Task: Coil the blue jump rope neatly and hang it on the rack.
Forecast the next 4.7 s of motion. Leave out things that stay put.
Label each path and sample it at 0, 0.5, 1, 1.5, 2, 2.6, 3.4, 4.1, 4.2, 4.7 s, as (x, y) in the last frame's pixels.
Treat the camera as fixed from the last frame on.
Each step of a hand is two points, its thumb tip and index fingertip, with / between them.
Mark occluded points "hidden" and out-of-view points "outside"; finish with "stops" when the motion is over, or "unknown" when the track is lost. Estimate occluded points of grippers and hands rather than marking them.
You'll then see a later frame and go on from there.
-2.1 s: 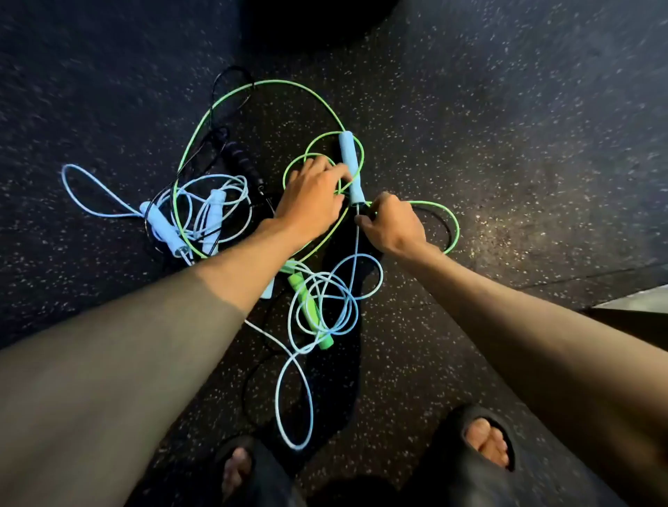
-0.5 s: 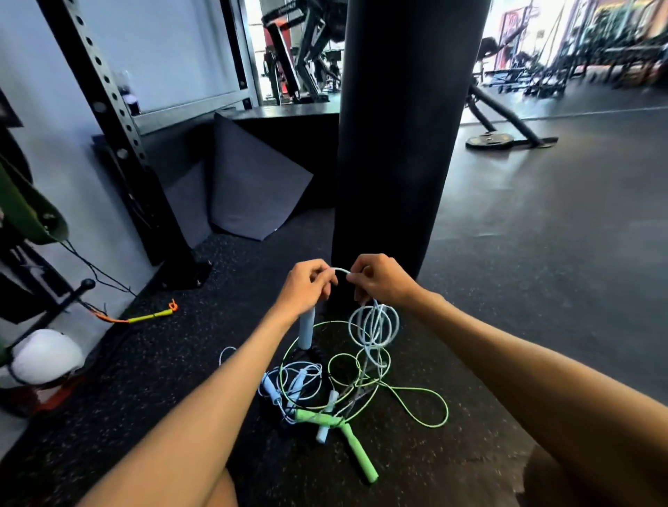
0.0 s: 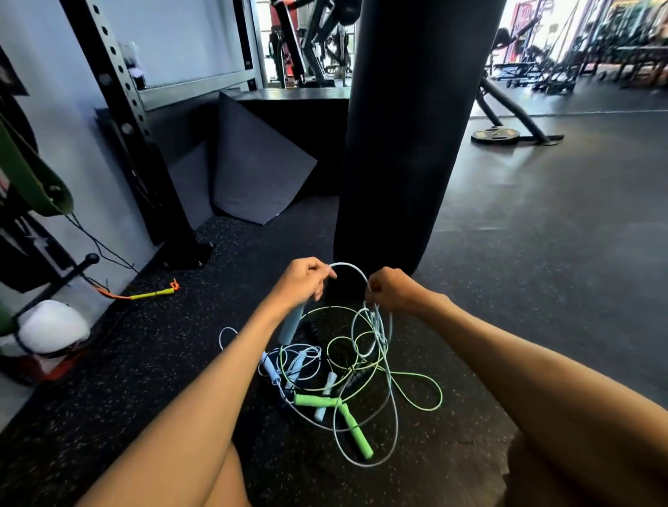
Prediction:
light blue jump rope: (367, 329) (356, 340) (319, 346) (330, 335) (332, 324) (328, 293) (331, 295) (319, 290) (319, 290) (307, 287)
left hand: (325, 267)/(332, 280) (322, 250)/(321, 268) (306, 243)/(307, 260) (304, 239)/(316, 247) (287, 233)/(303, 234) (322, 259)/(333, 276) (310, 232)/(312, 246) (281, 226)/(298, 232) (285, 224)/(302, 232) (309, 231)/(318, 245)
right hand: (369, 296)/(369, 298) (368, 309)/(370, 310) (370, 319)/(369, 299) (332, 304)/(336, 310) (338, 313)/(340, 317) (332, 262)/(330, 267) (350, 272)/(358, 296) (368, 313)/(367, 316) (358, 304)/(355, 311) (336, 275)/(337, 279)

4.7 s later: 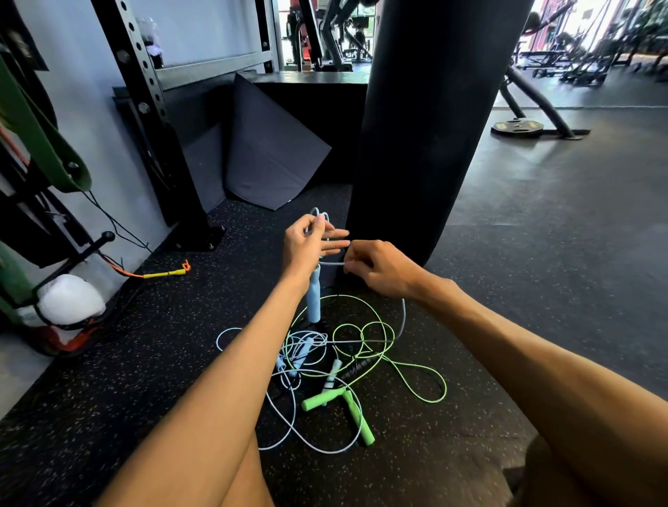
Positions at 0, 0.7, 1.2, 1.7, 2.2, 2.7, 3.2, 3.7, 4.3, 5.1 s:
light blue jump rope: (317, 274) (342, 285) (337, 268) (318, 273) (351, 287) (355, 279) (333, 274) (325, 279) (355, 294) (332, 273)
left hand: (322, 218)/(330, 232) (355, 232)/(354, 259) (308, 215)/(321, 218) (314, 221)/(321, 230) (365, 243)/(362, 274) (355, 231)/(364, 243) (305, 214)/(317, 225) (343, 237)/(346, 252) (374, 253)/(373, 267) (324, 222)/(322, 237)
right hand: (347, 263)/(348, 267) (370, 228)/(381, 234) (377, 294)/(380, 297) (363, 285)/(365, 295) (382, 228)/(385, 249) (395, 254)/(386, 255) (376, 296)/(374, 310) (359, 260)/(363, 272) (404, 227)/(399, 232) (381, 245)/(372, 299)

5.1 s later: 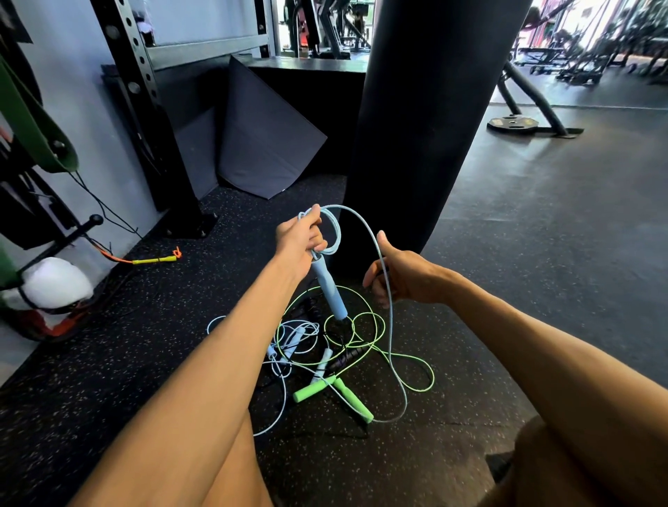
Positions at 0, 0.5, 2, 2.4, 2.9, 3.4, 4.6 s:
light blue jump rope: (326, 261) (330, 258) (322, 259) (332, 266) (336, 284) (337, 266) (336, 281)
left hand: (319, 210)/(317, 224) (323, 212)/(322, 223) (325, 219)/(339, 230) (335, 228)/(349, 245) (348, 250)/(333, 259) (340, 220)/(349, 231) (357, 235)/(343, 255)
right hand: (375, 235)/(365, 288) (392, 219)/(386, 247) (396, 287)/(384, 251) (378, 278)/(379, 262) (366, 270)/(369, 262) (367, 269)/(365, 276) (355, 230)/(371, 235)

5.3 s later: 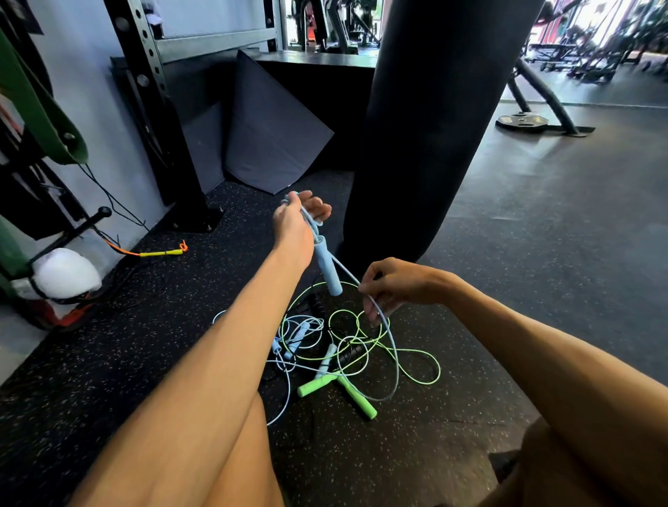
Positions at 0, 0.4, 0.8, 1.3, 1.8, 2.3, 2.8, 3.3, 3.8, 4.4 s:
light blue jump rope: (324, 253) (316, 257) (351, 274) (357, 251) (323, 245) (334, 264) (355, 272) (364, 270) (342, 248) (331, 255)
left hand: (294, 194)/(313, 197) (334, 215)/(342, 237) (368, 227)/(370, 256) (343, 197)/(353, 205) (310, 197)/(328, 204) (356, 231)/(358, 254) (367, 230)/(359, 258) (370, 219)/(372, 235) (316, 199)/(327, 208) (350, 219)/(352, 235)
right hand: (362, 289)/(363, 292) (361, 239)/(362, 244) (375, 217)/(388, 223) (379, 247)/(383, 248) (370, 274)/(372, 276) (362, 239)/(362, 246) (369, 221)/(370, 243) (390, 203)/(387, 243) (367, 282)/(371, 290) (368, 248)/(366, 252)

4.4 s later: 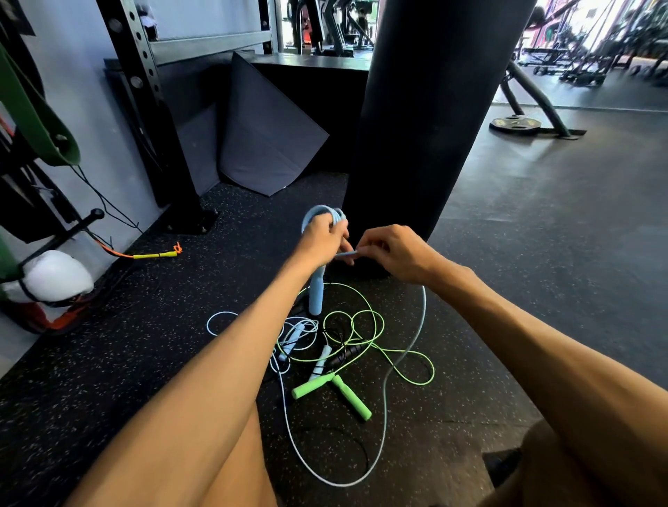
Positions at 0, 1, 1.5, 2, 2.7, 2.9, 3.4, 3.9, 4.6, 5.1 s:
light blue jump rope: (324, 256) (333, 234) (311, 241) (341, 262) (353, 238) (331, 237) (308, 241) (346, 265) (339, 232) (327, 232)
left hand: (342, 220)/(344, 236) (309, 192)/(316, 205) (309, 196)/(323, 213) (359, 227)/(359, 253) (335, 193)/(347, 208) (310, 192)/(328, 204) (317, 199)/(327, 221) (363, 221)/(354, 254) (308, 182)/(321, 211) (303, 189)/(314, 213)
right hand: (360, 249)/(359, 253) (377, 265)/(381, 265) (366, 269)/(368, 273) (367, 227)/(367, 234) (378, 251)/(381, 254) (370, 280)/(372, 283) (362, 270)/(362, 277) (372, 207)/(372, 216) (365, 278)/(364, 282) (377, 257)/(371, 270)

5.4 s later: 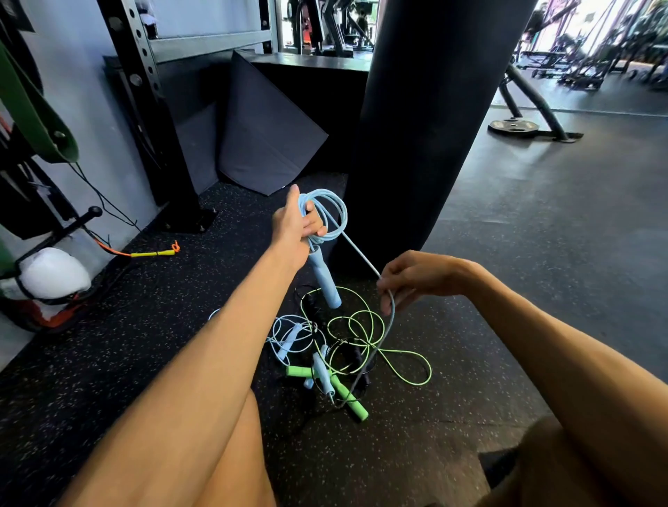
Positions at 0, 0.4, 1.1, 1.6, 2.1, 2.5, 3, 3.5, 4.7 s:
light blue jump rope: (324, 232) (319, 228) (317, 228) (314, 231) (354, 263) (346, 242) (340, 248) (336, 236) (348, 275)
left hand: (297, 187)/(309, 211) (288, 184)/(307, 210) (288, 186)/(309, 201) (338, 206)/(338, 229) (365, 219)/(350, 246) (338, 201)/(332, 225) (337, 211)/(335, 239) (319, 201)/(321, 220) (362, 234)/(350, 263)
right hand: (379, 285)/(382, 294) (376, 255)/(370, 263) (370, 287)/(370, 294) (359, 247)/(356, 256) (381, 228)/(384, 230) (370, 277)/(367, 289) (404, 186)/(392, 200) (393, 237)/(393, 246) (368, 232)/(371, 236)

